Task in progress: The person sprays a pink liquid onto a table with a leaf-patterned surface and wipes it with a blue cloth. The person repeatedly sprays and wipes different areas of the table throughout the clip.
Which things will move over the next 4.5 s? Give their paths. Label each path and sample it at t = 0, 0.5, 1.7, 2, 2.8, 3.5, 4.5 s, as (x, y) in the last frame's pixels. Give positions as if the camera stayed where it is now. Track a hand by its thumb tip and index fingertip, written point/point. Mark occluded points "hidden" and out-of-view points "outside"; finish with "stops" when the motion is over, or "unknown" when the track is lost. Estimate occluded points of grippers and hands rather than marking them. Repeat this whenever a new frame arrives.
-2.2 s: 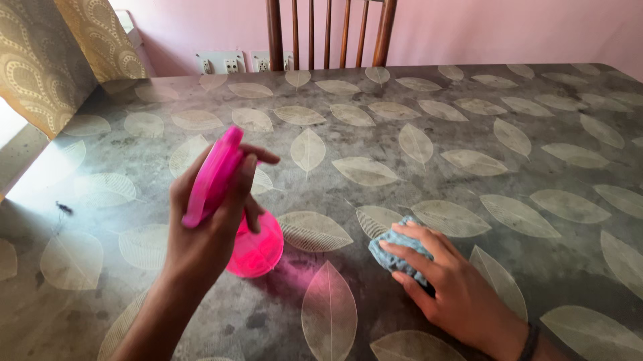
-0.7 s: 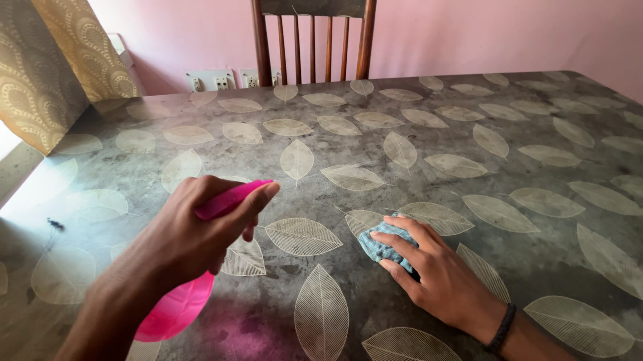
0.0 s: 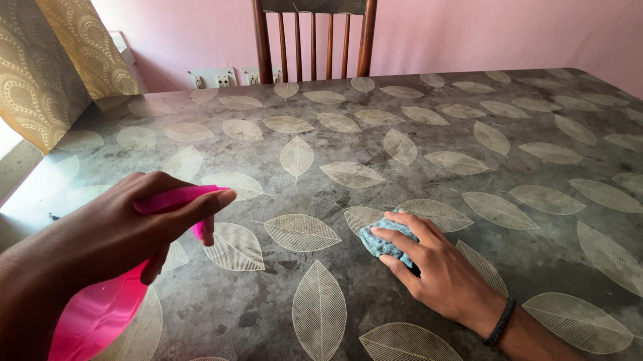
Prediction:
pink spray bottle: (126, 281) (180, 271) (47, 269) (60, 273) (188, 217) stops
blue cloth: (390, 241) (398, 240) (396, 237) (398, 235) (329, 243) (318, 232) (320, 232)
left hand: (213, 206)/(193, 243) (266, 203)/(248, 240) (144, 155)/(119, 218) (153, 162)/(138, 224) (217, 197)/(205, 174) (219, 226)/(190, 209) (218, 230)/(188, 210)
right hand: (384, 260)/(373, 230) (391, 250)/(383, 232) (387, 248)/(381, 224) (390, 246)/(383, 223) (335, 261)/(314, 239) (316, 256)/(302, 227) (318, 259)/(300, 232)

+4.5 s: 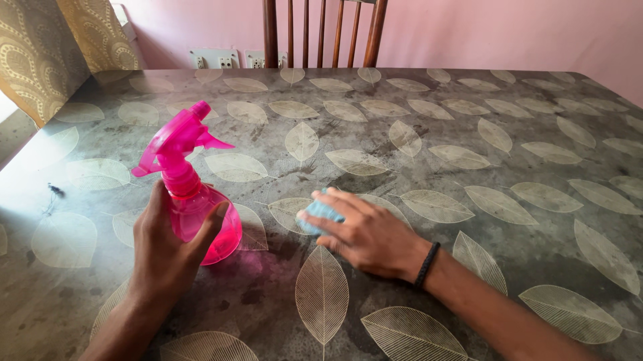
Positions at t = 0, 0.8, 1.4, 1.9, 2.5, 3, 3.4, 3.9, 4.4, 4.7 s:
pink spray bottle: (191, 189) (196, 194) hidden hidden (199, 190) (196, 203) (201, 211) (189, 225) (199, 177) (209, 127)
blue cloth: (323, 217) (339, 208) (345, 206) (340, 177) (340, 157) (317, 175) (325, 189) (322, 181) (312, 176) (308, 169)
right hand: (319, 243)/(303, 216) (337, 228)/(322, 210) (348, 232)/(327, 208) (345, 194)/(326, 174) (337, 174)/(325, 157) (325, 200)/(299, 179) (335, 212)/(309, 190) (334, 201)/(305, 179) (317, 190)/(296, 177) (311, 190)/(292, 175)

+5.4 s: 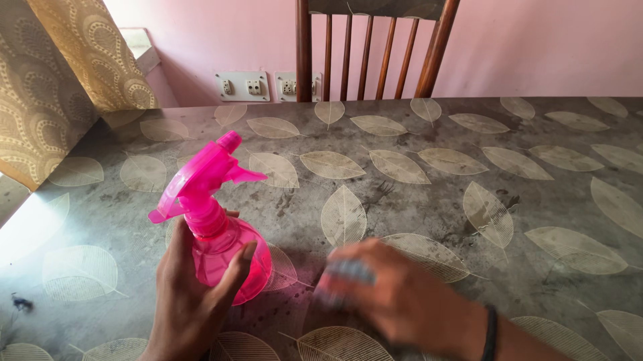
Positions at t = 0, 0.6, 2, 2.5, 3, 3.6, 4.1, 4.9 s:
blue cloth: (345, 282) (353, 268) (382, 292) (397, 284) (426, 243) (408, 260) (416, 253) (413, 250)
right hand: (354, 297)/(326, 284) (362, 292)/(335, 274) (392, 327)/(363, 302) (402, 317)/(376, 292) (418, 266)/(406, 245) (406, 291)/(392, 257) (430, 290)/(405, 235) (413, 269)/(396, 242)

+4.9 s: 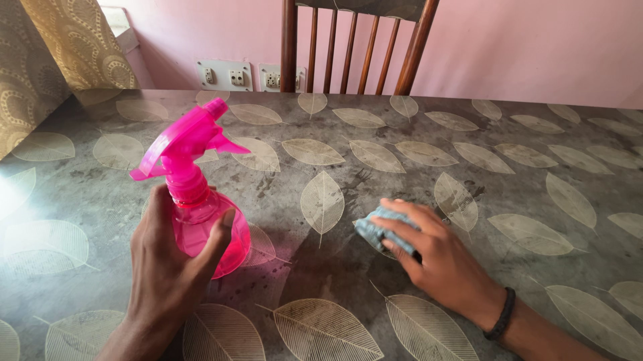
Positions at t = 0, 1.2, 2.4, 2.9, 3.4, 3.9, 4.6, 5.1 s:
pink spray bottle: (194, 191) (171, 249) (211, 297) (206, 224) (195, 217) (196, 217) (194, 212) (191, 214)
blue cloth: (387, 230) (391, 285) (387, 284) (429, 239) (352, 271) (441, 200) (442, 203) (415, 205)
left hand: (229, 217)/(194, 191) (250, 147)/(224, 201) (304, 216)/(278, 223) (206, 137)/(236, 136) (218, 226)/(193, 189) (220, 225)/(190, 186) (218, 223)/(195, 195) (217, 228)/(191, 195)
right hand: (386, 248)/(372, 223) (392, 314)/(372, 286) (388, 319)/(371, 288) (433, 258)/(421, 244) (356, 290)/(341, 265) (437, 220)/(432, 191) (434, 220)/(435, 194) (413, 222)/(400, 205)

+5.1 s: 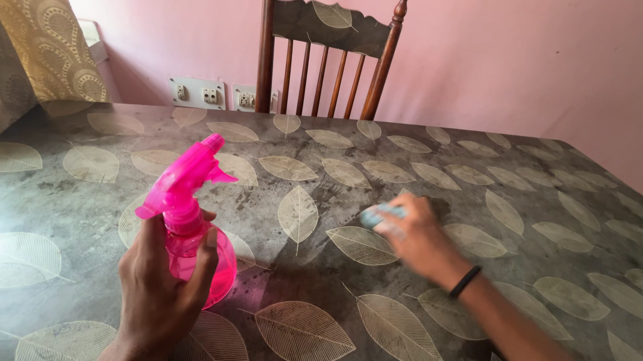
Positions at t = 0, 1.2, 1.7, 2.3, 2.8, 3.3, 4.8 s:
blue cloth: (384, 217) (331, 264) (385, 197) (408, 188) (300, 261) (332, 227) (264, 268)
right hand: (383, 232)/(371, 216) (332, 283)/(316, 266) (382, 206)/(381, 192) (399, 196)/(399, 184) (314, 277)/(286, 267) (325, 245)/(322, 226) (278, 279)/(254, 265)

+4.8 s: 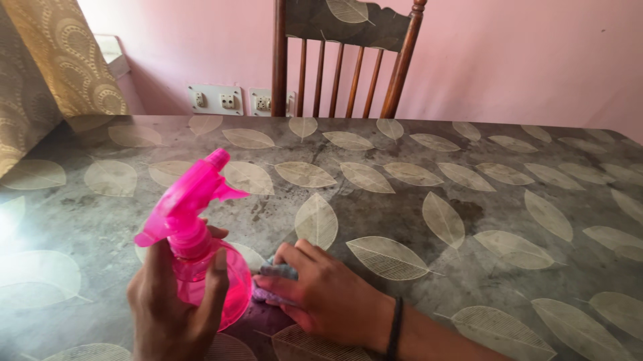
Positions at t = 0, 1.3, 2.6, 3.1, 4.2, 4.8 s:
pink spray bottle: (195, 243) (199, 240) (193, 243) (192, 243) (193, 238) (165, 238)
blue cloth: (275, 283) (361, 197) (366, 192) (306, 227) (473, 222) (478, 229)
left hand: (220, 255)/(197, 223) (222, 251)/(201, 222) (217, 253)/(192, 216) (218, 253)/(194, 220) (217, 248)/(197, 210) (193, 253)/(172, 228)
right hand: (290, 294)/(264, 280) (363, 206)/(358, 192) (363, 201)/(359, 185) (314, 238)/(299, 226) (472, 233)/(468, 215) (468, 242)/(465, 221)

